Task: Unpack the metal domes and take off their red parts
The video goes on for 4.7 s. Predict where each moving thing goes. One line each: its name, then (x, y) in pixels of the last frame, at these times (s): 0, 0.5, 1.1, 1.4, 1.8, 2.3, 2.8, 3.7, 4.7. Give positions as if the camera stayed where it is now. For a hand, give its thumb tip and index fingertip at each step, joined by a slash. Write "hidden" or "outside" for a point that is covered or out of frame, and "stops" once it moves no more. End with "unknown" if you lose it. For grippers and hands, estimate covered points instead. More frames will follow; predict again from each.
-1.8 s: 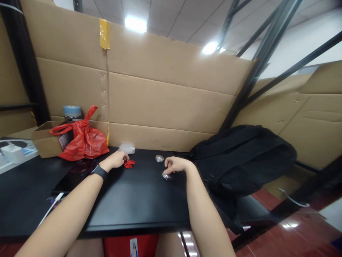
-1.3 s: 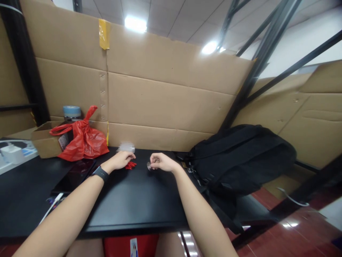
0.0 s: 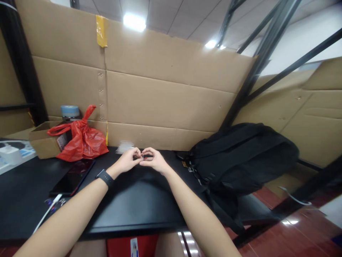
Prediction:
shiny metal dome: (143, 156) (158, 157) stops
left hand: (143, 161)/(140, 158) (129, 160)/(132, 161) (131, 149)/(130, 157) (129, 154)/(128, 160) (133, 150)/(133, 156) (130, 152)/(130, 158) (131, 149)/(136, 145) (135, 148)/(133, 157) (133, 150)/(132, 158)
right hand: (140, 165)/(143, 154) (157, 154)/(160, 152) (165, 145)/(163, 152) (164, 146)/(163, 153) (167, 149)/(164, 153) (158, 157)/(156, 156) (165, 149)/(163, 144) (165, 147)/(164, 152) (163, 147)/(161, 153)

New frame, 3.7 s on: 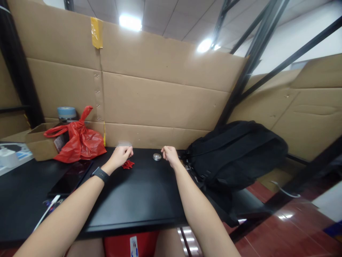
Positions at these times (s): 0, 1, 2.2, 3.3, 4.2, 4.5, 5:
left hand: (133, 148)/(131, 157) (131, 150)/(130, 158) (133, 148)/(133, 157) (132, 150)/(133, 154) (131, 148)/(132, 149) (123, 154)/(125, 153) (114, 169)/(114, 162)
right hand: (163, 146)/(162, 151) (160, 147)/(159, 152) (160, 147)/(159, 153) (159, 148)/(159, 154) (158, 150)/(158, 156) (155, 156)/(154, 155) (155, 166)/(164, 160)

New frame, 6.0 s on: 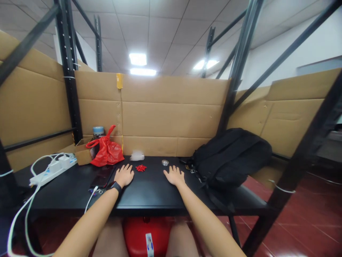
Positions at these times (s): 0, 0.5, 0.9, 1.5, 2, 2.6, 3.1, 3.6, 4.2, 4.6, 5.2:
shiny metal dome: (165, 162) (165, 162) (165, 162) (165, 162) (166, 163) (166, 162) (166, 162) (166, 162) (166, 159) (150, 159) (150, 160)
left hand: (133, 172)/(132, 167) (133, 171)/(133, 167) (133, 171)/(133, 167) (144, 164)/(145, 163) (145, 167)/(144, 168) (143, 165)/(144, 165) (145, 165)/(144, 167) (149, 164)/(149, 165) (149, 161)/(149, 165) (148, 161)/(149, 164) (150, 161)/(151, 163)
right hand: (165, 171)/(171, 167) (166, 171)/(171, 167) (166, 171)/(171, 167) (164, 163)/(166, 159) (165, 165)/(165, 161) (167, 165)/(167, 161) (167, 165)/(167, 162) (167, 164)/(166, 161) (166, 159)/(167, 157) (152, 162)/(154, 154) (150, 163)/(152, 156)

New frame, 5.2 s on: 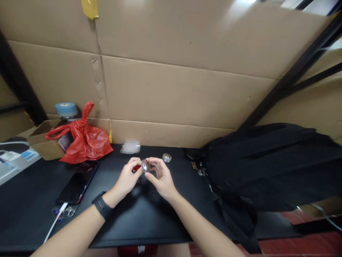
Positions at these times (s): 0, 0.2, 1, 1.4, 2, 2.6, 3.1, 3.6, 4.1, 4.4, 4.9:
shiny metal dome: (145, 166) (145, 166) (148, 169) (147, 173) (144, 171) (158, 179) stops
shiny metal dome: (167, 157) (167, 157) (167, 157) (167, 157) (167, 157) (167, 157) (167, 157) (166, 157) (156, 157) (143, 164) (145, 165)
small red peg: hidden hidden hidden hidden (148, 171) (160, 178) (160, 178) (160, 178) (160, 178) hidden hidden
left hand: (146, 167)/(147, 168) (145, 167)/(147, 170) (144, 169)/(146, 171) (144, 169)/(145, 170) (146, 180)/(150, 166) (136, 171)/(138, 169) (139, 165)/(141, 165) (143, 167)/(142, 161) (141, 164)/(140, 159) stops
right hand: (146, 174)/(149, 162) (145, 175)/(148, 163) (146, 171)/(151, 169) (149, 169)/(147, 173) (151, 171)/(151, 174) (160, 166)/(161, 169) (166, 161)/(165, 156) (167, 159)/(166, 155) (157, 161)/(156, 155) (145, 171)/(144, 162) (147, 167)/(144, 167)

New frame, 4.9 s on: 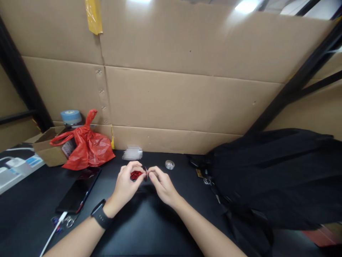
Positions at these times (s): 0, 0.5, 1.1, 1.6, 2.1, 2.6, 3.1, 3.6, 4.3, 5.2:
shiny metal dome: (160, 189) (160, 189) (161, 186) (150, 178) (150, 173) (164, 163) (170, 159) (171, 160) (168, 176) (167, 184)
shiny metal dome: (146, 173) (147, 181) (148, 177) (149, 178) (149, 174) (164, 163) (170, 160) (171, 160) (167, 176) (166, 185)
small red peg: hidden hidden hidden hidden (154, 175) (168, 166) (173, 162) (174, 163) (173, 177) (168, 181)
small red peg: (148, 176) (150, 178) (146, 177) (146, 177) (145, 172) (159, 160) (165, 158) (165, 157) hidden hidden
small clear plastic bag: (133, 153) (133, 153) (133, 153) (133, 153) (133, 153) (138, 162) (172, 214) (178, 221) (159, 178) (156, 175)
left hand: (143, 174)/(141, 168) (149, 182)/(150, 177) (145, 176)/(147, 179) (147, 176)/(148, 178) (129, 164)/(128, 156) (129, 165)/(135, 160) (157, 201)/(164, 202) (169, 220)/(179, 225) (163, 211)/(168, 194) (159, 207)/(166, 195)
right hand: (148, 176)/(146, 176) (152, 175)/(151, 180) (164, 184)/(163, 187) (152, 178)/(149, 172) (149, 181)/(148, 169) (162, 169)/(162, 158) (167, 165)/(168, 155) (168, 165)/(169, 155) (170, 182)/(163, 171) (167, 192)/(164, 187)

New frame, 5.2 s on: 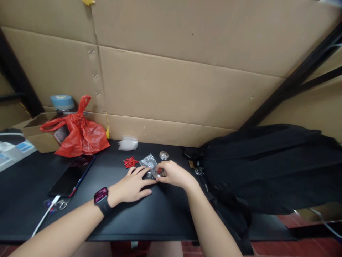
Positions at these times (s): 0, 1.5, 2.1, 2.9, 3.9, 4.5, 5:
shiny metal dome: (159, 172) (161, 174) (164, 172) (162, 173) (153, 170) (149, 164) (149, 162)
shiny metal dome: (158, 173) (160, 174) (163, 172) (161, 173) (152, 170) (149, 164) (149, 163)
right hand: (159, 180)/(157, 175) (162, 180)/(153, 172) (167, 181)/(161, 170) (166, 179)/(156, 169) (158, 173)/(150, 164) (152, 169)/(151, 165) (156, 169)/(156, 168)

